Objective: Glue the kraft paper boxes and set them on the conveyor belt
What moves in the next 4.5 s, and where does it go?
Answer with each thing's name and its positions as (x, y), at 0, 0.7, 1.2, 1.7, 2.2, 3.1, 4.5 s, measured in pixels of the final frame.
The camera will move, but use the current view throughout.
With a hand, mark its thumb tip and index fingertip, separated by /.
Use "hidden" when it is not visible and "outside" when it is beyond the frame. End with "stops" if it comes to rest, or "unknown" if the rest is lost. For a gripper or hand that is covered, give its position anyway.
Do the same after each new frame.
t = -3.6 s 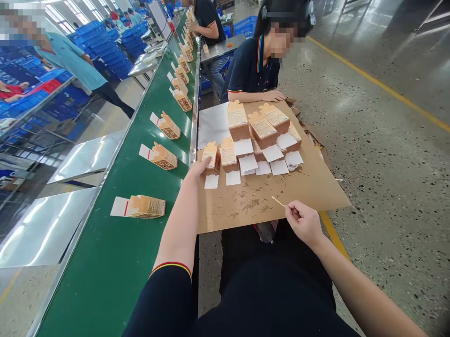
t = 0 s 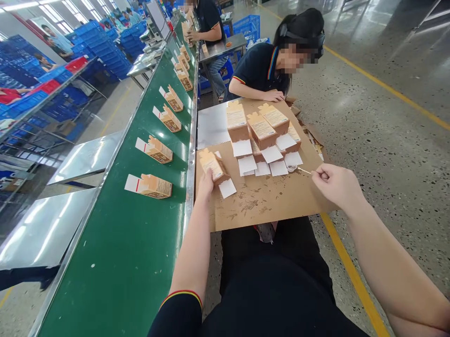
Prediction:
thin wooden glue stick: (306, 171) (242, 214) (268, 198) (271, 200) (281, 195) (298, 170) (260, 198)
kraft paper box: (213, 167) (211, 189) (226, 198) (162, 213) (149, 206) stops
kraft paper box: (237, 122) (237, 122) (237, 122) (237, 122) (237, 122) hidden (220, 200)
left hand: (209, 169)/(209, 169) (220, 195)/(209, 192) (235, 208)/(217, 197) (182, 209)/(160, 209) (169, 226)/(144, 234) unknown
right hand: (311, 174)/(322, 183) (247, 215)/(250, 222) (274, 203)/(279, 213) (277, 205)/(283, 215) (286, 198)/(294, 209) (303, 173)/(308, 179) (265, 203)/(269, 211)

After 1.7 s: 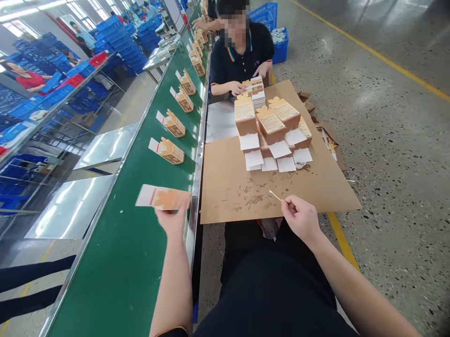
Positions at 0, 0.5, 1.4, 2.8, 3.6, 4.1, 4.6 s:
thin wooden glue stick: (276, 197) (287, 192) (307, 168) (265, 195) (271, 196) (310, 184) (309, 164)
kraft paper box: (169, 198) (157, 190) stops
kraft paper box: (245, 114) (245, 114) hidden (225, 193) (151, 207) (155, 193) (155, 193)
kraft paper box: hidden hidden (248, 134) (248, 134) (248, 134) (248, 134) (237, 137)
left hand: (189, 199)/(169, 198) (176, 215)/(154, 220) unknown
right hand: (282, 202)/(287, 213) (292, 196)/(299, 207) (311, 172)/(316, 178) (270, 199)/(273, 208) (276, 200)/(282, 211) (314, 188)/(321, 201) (309, 167)/(314, 172)

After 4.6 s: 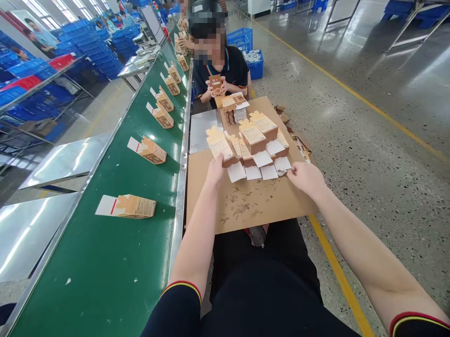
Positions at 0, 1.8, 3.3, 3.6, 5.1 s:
thin wooden glue stick: (288, 170) (260, 201) (312, 199) (305, 201) (257, 201)
kraft paper box: (221, 147) (186, 206) (153, 144) stops
kraft paper box: hidden (207, 152) hidden (194, 210) (215, 202)
left hand: (222, 154)/(223, 155) (202, 211)/(180, 205) unknown
right hand: (289, 173)/(293, 177) (265, 205)/(271, 215) (316, 204)/(320, 217) (313, 207)/(315, 220) (264, 206)/(269, 216)

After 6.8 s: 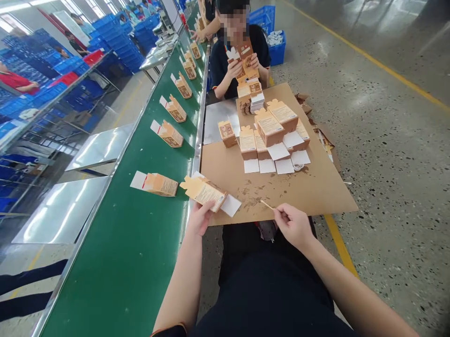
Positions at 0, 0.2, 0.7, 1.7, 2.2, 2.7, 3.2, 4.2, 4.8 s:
thin wooden glue stick: (268, 205) (246, 213) (252, 201) (268, 194) (307, 200) (311, 205) (301, 166) (263, 208) (253, 217)
kraft paper box: (205, 193) (211, 189) (212, 189) (152, 213) (172, 131) stops
kraft paper box: (227, 133) (227, 133) (227, 133) (227, 133) (227, 133) (232, 136) (225, 162) (222, 186) (221, 190)
left hand: (213, 200)/(209, 192) (221, 195)/(215, 188) (229, 199)/(215, 189) (174, 212)/(150, 215) (178, 190)/(165, 192) (233, 135)/(222, 131) (220, 178)/(217, 160) (224, 192)/(222, 188) (228, 195)/(218, 192)
right hand: (276, 210)/(280, 221) (255, 216)/(259, 226) (258, 205)/(262, 214) (274, 197)/(280, 208) (312, 204)/(318, 218) (317, 210)/(318, 223) (305, 170)/(309, 176) (271, 212)/(276, 222) (258, 220)/(262, 229)

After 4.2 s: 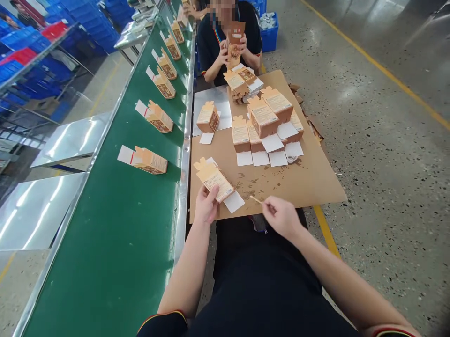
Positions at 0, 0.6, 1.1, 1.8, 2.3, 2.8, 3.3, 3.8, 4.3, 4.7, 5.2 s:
thin wooden glue stick: (257, 200) (246, 210) (267, 198) (270, 194) (283, 191) (285, 189) (242, 204) (252, 191) (267, 189) (270, 185) (293, 188)
kraft paper box: (214, 180) (214, 184) (229, 198) (140, 210) (148, 154) stops
kraft paper box: hidden (202, 106) (202, 106) (202, 106) (202, 106) (202, 149) (203, 181) (211, 178) (225, 185) (137, 202) (141, 186)
left hand: (217, 186)/(214, 181) (221, 189)/(210, 185) (239, 206)/(223, 194) (158, 205)/(131, 209) (184, 165)/(178, 161) (204, 155)/(199, 157) (216, 184)/(209, 176) (226, 187)/(210, 179) (233, 197)/(216, 188) (159, 196)/(133, 200) (182, 163)/(179, 161)
right hand: (264, 204)/(269, 214) (252, 212)/(256, 221) (275, 204)/(279, 215) (276, 197)/(281, 208) (289, 195)/(294, 207) (291, 195)/(295, 206) (248, 206)/(253, 215) (258, 195)/(262, 204) (274, 193)/(279, 205) (275, 189)/(282, 200) (298, 193)/(302, 204)

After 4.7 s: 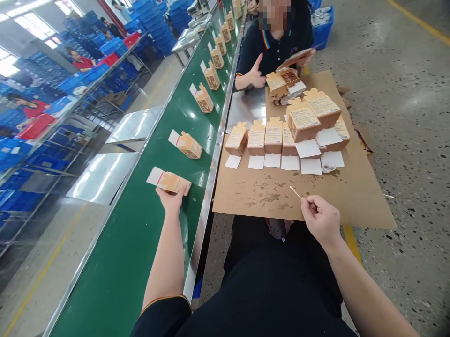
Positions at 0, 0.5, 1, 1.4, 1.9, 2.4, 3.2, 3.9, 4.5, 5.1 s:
thin wooden glue stick: (296, 193) (322, 201) (332, 211) (263, 206) (280, 196) (289, 202) (336, 176) (336, 173) (264, 208) (292, 201)
kraft paper box: (172, 183) (178, 171) stops
kraft paper box: (237, 139) (237, 139) (223, 159) (238, 175) (247, 182) (247, 186) (184, 164) stops
kraft paper box: hidden hidden hidden hidden hidden (236, 137) (236, 137) (213, 160) (243, 175) (254, 187)
left hand: (187, 183)/(167, 182) (211, 157)/(209, 154) (225, 166)/(222, 159) (243, 186)/(232, 180) (253, 197)/(236, 183) (247, 196)/(233, 181) (199, 168)/(189, 164) (219, 166)/(216, 161) (249, 186)/(241, 179) (261, 202)/(248, 191)
right hand: (301, 198)/(306, 212) (329, 207)/(331, 221) (338, 218)/(339, 234) (269, 210)/(272, 219) (286, 201)/(288, 212) (297, 207)/(301, 220) (340, 185)/(348, 196) (344, 176)/(351, 184) (270, 211)/(272, 221) (298, 207)/(300, 218)

